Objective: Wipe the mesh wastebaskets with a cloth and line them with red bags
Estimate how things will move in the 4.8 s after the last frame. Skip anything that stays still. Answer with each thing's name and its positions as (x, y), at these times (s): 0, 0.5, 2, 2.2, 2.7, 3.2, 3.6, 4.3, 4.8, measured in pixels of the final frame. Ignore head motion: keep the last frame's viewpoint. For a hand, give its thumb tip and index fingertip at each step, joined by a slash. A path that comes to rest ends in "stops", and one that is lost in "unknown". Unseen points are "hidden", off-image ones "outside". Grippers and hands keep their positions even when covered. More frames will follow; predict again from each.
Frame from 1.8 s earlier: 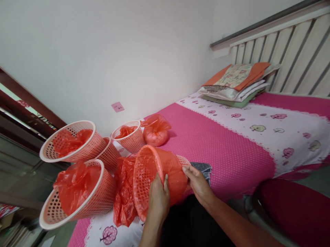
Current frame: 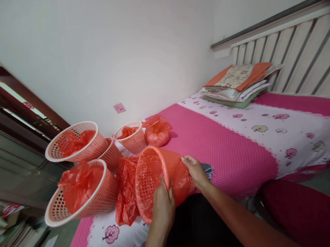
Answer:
right hand: (180, 157)/(182, 163) (180, 171)/(181, 174) (184, 171)/(185, 172) (182, 171)/(182, 176) (186, 169)/(186, 169) (177, 183)/(181, 185) (170, 197)/(175, 199) (180, 189)/(185, 196) (182, 181)/(183, 188)

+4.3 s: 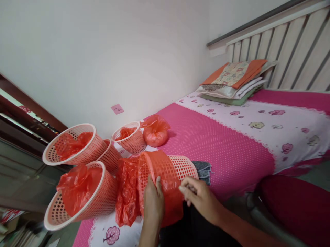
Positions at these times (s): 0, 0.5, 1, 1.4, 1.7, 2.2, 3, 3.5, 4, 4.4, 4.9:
pink mesh wastebasket: (166, 183) (167, 183) (168, 181) (167, 182) (169, 183) (169, 184) (169, 187) stops
red plastic liner bag: (160, 186) (162, 185) (163, 183) (164, 184) (163, 184) (163, 187) (163, 191) (165, 190) (168, 190) stops
left hand: (157, 176)/(157, 177) (160, 179)/(159, 178) (163, 180)/(162, 179) (172, 180)/(173, 186) (180, 186)/(186, 186) (169, 183)/(163, 172) (162, 176)/(163, 179) (163, 174)/(163, 182) (172, 180)/(171, 183) (172, 183)/(173, 185) (172, 187)/(171, 182)
right hand: (178, 189)/(183, 195) (180, 180)/(182, 187) (184, 176)/(185, 182) (187, 172)/(184, 171) (171, 185)/(174, 184) (172, 191)/(176, 193) (193, 177)/(191, 185) (180, 191)/(185, 198) (179, 175)/(183, 179) (186, 164)/(184, 172) (187, 161)/(188, 167)

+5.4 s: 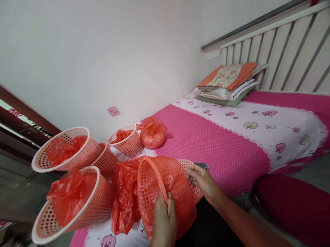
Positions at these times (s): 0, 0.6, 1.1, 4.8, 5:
pink mesh wastebasket: (168, 191) (168, 192) (153, 193) (157, 186) (159, 183)
red plastic liner bag: (165, 194) (165, 194) (151, 194) (150, 188) (153, 185)
left hand: (171, 191)/(173, 189) (169, 194)/(167, 188) (179, 201)/(179, 192) (152, 182)/(155, 189) (158, 183)/(160, 189)
right hand: (185, 170)/(186, 173) (190, 173)/(191, 174) (175, 187)/(180, 189) (194, 202)/(194, 211) (184, 178)/(180, 186)

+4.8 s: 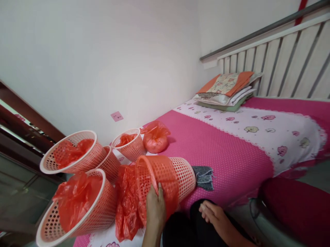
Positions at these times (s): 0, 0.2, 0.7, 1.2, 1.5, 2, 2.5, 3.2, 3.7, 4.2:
pink mesh wastebasket: (164, 185) (167, 183) (170, 186) (172, 186) (173, 186) (173, 187) (172, 187) (173, 190) (175, 195) (173, 189)
red plastic liner bag: (157, 187) (161, 185) (165, 187) (165, 190) (165, 189) (169, 190) (170, 190) (171, 192) (173, 195) (170, 190)
left hand: (160, 182)/(162, 189) (165, 182)/(168, 189) (187, 188)/(191, 184) (167, 177)/(164, 176) (170, 175)/(167, 179) (165, 177)/(167, 182) (169, 183)/(171, 186) (175, 191)/(172, 184) (193, 203)/(184, 189) (194, 210)/(184, 186)
right hand: (201, 203)/(201, 214) (191, 177)/(186, 186) (177, 179)/(177, 178) (173, 195)/(173, 192) (175, 212)/(170, 204) (189, 185)/(183, 192) (190, 176)/(187, 184) (192, 170)/(193, 174) (190, 176)/(188, 173) (187, 178)/(189, 180)

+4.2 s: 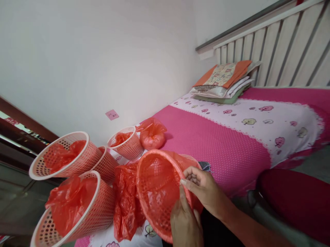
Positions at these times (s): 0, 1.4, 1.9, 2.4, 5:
red plastic liner bag: (165, 192) (157, 192) (157, 193) (161, 195) (158, 193)
left hand: (190, 210)/(181, 186) (149, 193)/(149, 191) (149, 193)/(150, 191) (163, 200)/(162, 196) (158, 199)/(156, 194)
right hand: (181, 180)/(183, 181) (171, 197)/(175, 202) (172, 192)/(177, 200) (184, 180)/(183, 180) (177, 183)/(179, 192)

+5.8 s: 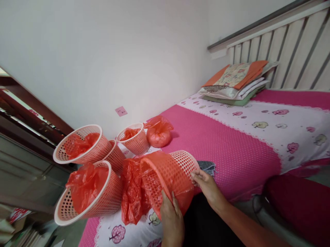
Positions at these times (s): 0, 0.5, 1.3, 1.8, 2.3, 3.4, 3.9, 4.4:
pink mesh wastebasket: (169, 181) (171, 182) (173, 181) (171, 182) (172, 181) (165, 183) (172, 179) (175, 174)
red plastic liner bag: (165, 185) (166, 186) (166, 184) (167, 187) (169, 187) (164, 184) (172, 179) (175, 174)
left hand: (170, 193)/(166, 188) (185, 198)/(187, 191) (179, 188)/(177, 193) (168, 183)/(168, 194) (171, 183)/(171, 194) (187, 202)/(189, 192) (191, 201)/(196, 196) (193, 188)/(199, 186)
right hand: (189, 172)/(191, 176) (176, 194)/(177, 192) (177, 208)/(176, 206) (191, 175)/(194, 183) (189, 175)/(190, 184) (189, 173)/(186, 176) (192, 147)/(189, 148) (191, 144)/(189, 147)

